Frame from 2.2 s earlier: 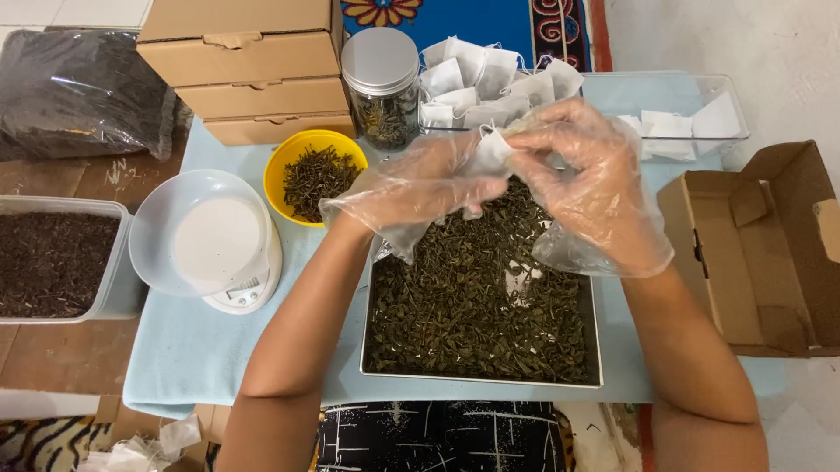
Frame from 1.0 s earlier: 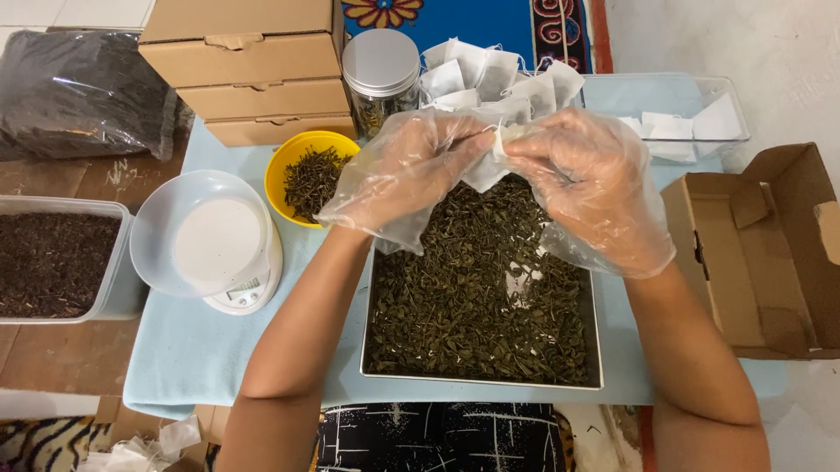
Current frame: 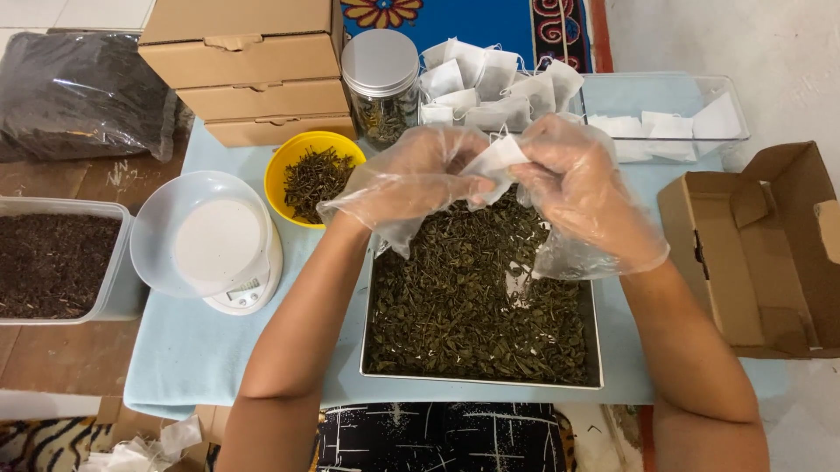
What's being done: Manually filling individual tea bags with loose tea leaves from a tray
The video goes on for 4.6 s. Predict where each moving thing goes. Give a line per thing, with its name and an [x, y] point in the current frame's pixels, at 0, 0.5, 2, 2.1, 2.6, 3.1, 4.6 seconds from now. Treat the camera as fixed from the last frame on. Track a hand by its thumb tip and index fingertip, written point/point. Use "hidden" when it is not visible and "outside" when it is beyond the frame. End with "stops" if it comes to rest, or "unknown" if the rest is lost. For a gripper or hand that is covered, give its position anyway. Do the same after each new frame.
white drawstring tea bag: [496, 165] [488, 155] [497, 184] [498, 182] [497, 173] [501, 173] [504, 164]
left hand: [485, 186]/[495, 174] [469, 169]/[481, 172] [490, 204]/[474, 194] [493, 202]/[482, 191] [491, 193]/[481, 184] [489, 192]/[477, 187] [503, 195]/[503, 183]
right hand: [513, 163]/[512, 169] [522, 166]/[514, 156] [521, 180]/[523, 172] [521, 174]/[516, 161] [525, 197]/[518, 150] [545, 164]/[534, 147] [508, 177]/[516, 127]

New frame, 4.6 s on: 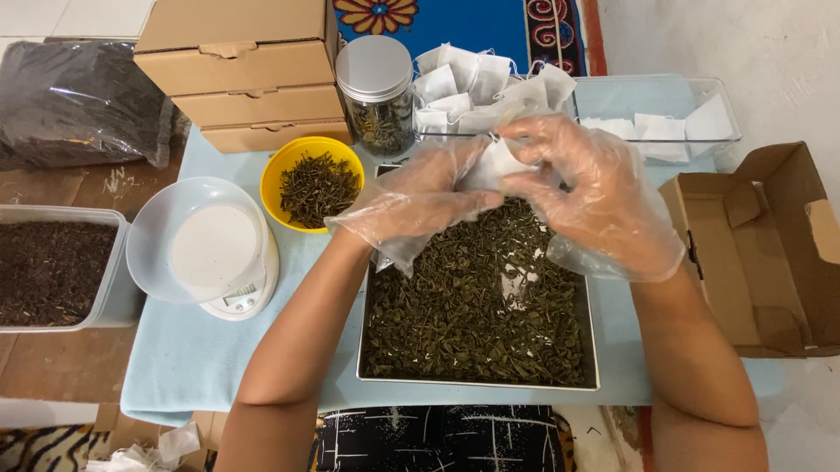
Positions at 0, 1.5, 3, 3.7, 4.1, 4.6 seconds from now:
white drawstring tea bag: [496, 168] [465, 136] [471, 171] [470, 173] [482, 194] [491, 187]
left hand: [496, 199]/[495, 187] [442, 152]/[458, 140] [428, 179]/[453, 176] [451, 188]/[435, 190] [442, 153]/[456, 208] [461, 199]/[466, 197]
right hand: [500, 180]/[507, 132] [506, 212]/[493, 205] [478, 268]/[470, 267] [520, 226]/[507, 224] [529, 184]/[524, 182] [517, 171]/[516, 174]

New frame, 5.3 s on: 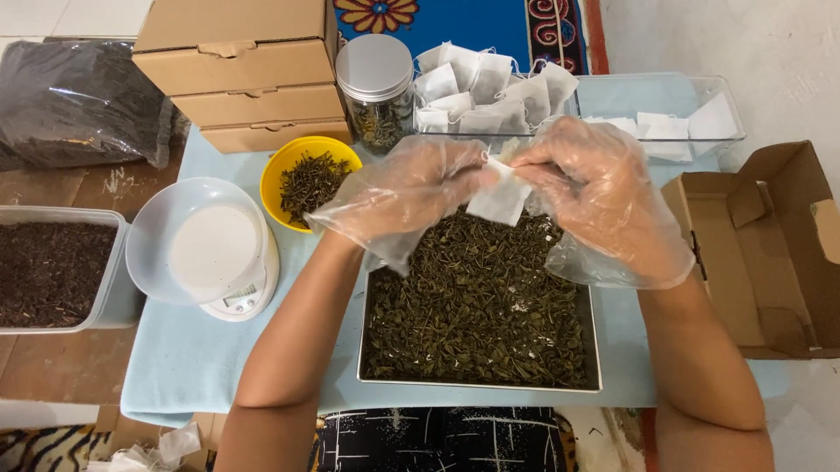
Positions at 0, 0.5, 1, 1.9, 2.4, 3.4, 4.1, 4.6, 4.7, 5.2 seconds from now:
white drawstring tea bag: [500, 193] [501, 191] [468, 130] [483, 191] [493, 192] [490, 181] [496, 179] [498, 170] [500, 163] [503, 151]
left hand: [496, 177]/[475, 188] [500, 164]/[494, 181] [463, 156]/[470, 145] [464, 201]/[477, 198] [469, 174]/[482, 211] [480, 200]/[474, 197] [492, 181]/[500, 185] [468, 152]/[495, 131] [446, 151]/[487, 149] [507, 166]/[510, 163]
right hand: [521, 158]/[518, 170] [515, 190]/[540, 204] [546, 254]/[533, 251] [543, 212]/[524, 204] [516, 190]/[527, 180] [515, 174]/[523, 164] [514, 165]/[526, 143] [511, 164]/[537, 108] [503, 175]/[541, 100] [523, 146]/[580, 62]

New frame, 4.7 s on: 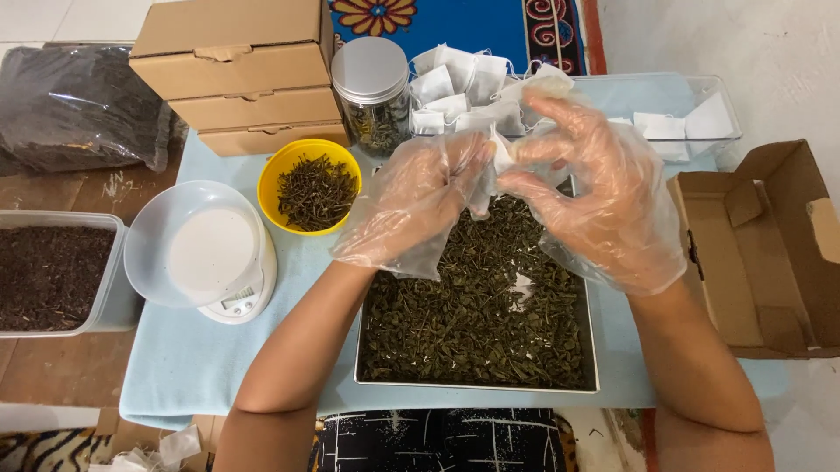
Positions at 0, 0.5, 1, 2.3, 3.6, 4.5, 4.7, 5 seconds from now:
white drawstring tea bag: [493, 164] [497, 152] [494, 162] [364, 213] [195, 248] [195, 248] [187, 253] [150, 240]
left hand: [441, 152]/[482, 151] [501, 167]/[505, 164] [494, 180]/[507, 158] [231, 61]/[236, 67] [177, 203]/[185, 200] [152, 221]/[161, 219] [56, 144]/[82, 147] outside
right hand: [497, 176]/[533, 102] [516, 147]/[570, 63] [516, 146]/[554, 81] [380, 194]/[371, 194] [191, 163]/[161, 148] [187, 242]/[212, 218] [173, 269]/[188, 222] [172, 242]/[156, 220]

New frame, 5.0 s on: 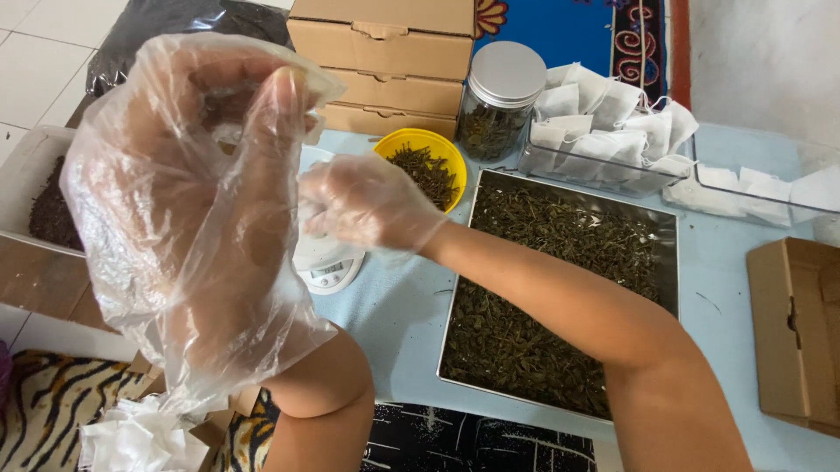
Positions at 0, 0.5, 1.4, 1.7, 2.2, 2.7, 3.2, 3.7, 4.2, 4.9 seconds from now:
white drawstring tea bag: [307, 216] [583, 110] [636, 117] [671, 133] stops
white drawstring tea bag: hidden hidden hidden hidden hidden hidden [788, 137] [676, 225] [602, 295] [595, 286]
left hand: [295, 58]/[304, 72] [366, 47]/[372, 70] [434, 71]/[416, 94] [437, 77]/[411, 92] [465, 86]/[431, 106] [472, 80]/[439, 100] [582, 137]/[562, 141] [677, 221]/[657, 214] [658, 161]/[629, 179] [635, 264]/[612, 229]
right hand: [309, 219]/[305, 195] [598, 100]/[599, 91] [613, 118]/[628, 126] [676, 72]/[681, 54] [758, 206]/[780, 182] [784, 196]/[810, 167] [811, 128]/[816, 125] [683, 216]/[666, 194] [659, 207]/[647, 207] [596, 283]/[601, 281]

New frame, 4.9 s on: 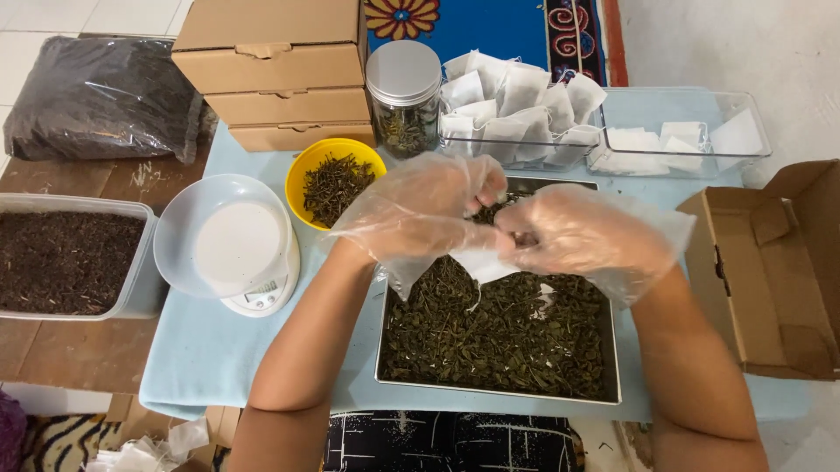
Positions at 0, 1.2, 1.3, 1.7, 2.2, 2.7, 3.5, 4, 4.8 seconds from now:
white drawstring tea bag: [487, 261] [492, 143] [493, 144] [496, 144] [524, 122] [532, 151] [525, 166] [526, 183] [532, 169]
left hand: [509, 233]/[495, 204] [508, 144]/[497, 125] [510, 143]/[498, 126] [509, 144]/[496, 122] [533, 150]/[523, 165] [536, 165]/[535, 183] [523, 160]/[506, 194] [515, 184]/[501, 195] [513, 192]/[507, 150]
right hand: [509, 258]/[515, 255] [509, 172]/[510, 165] [509, 172]/[509, 165] [516, 174]/[519, 166] [544, 149]/[541, 158] [533, 162]/[536, 168] [527, 172]/[519, 163] [534, 171]/[516, 169] [543, 167]/[539, 161]

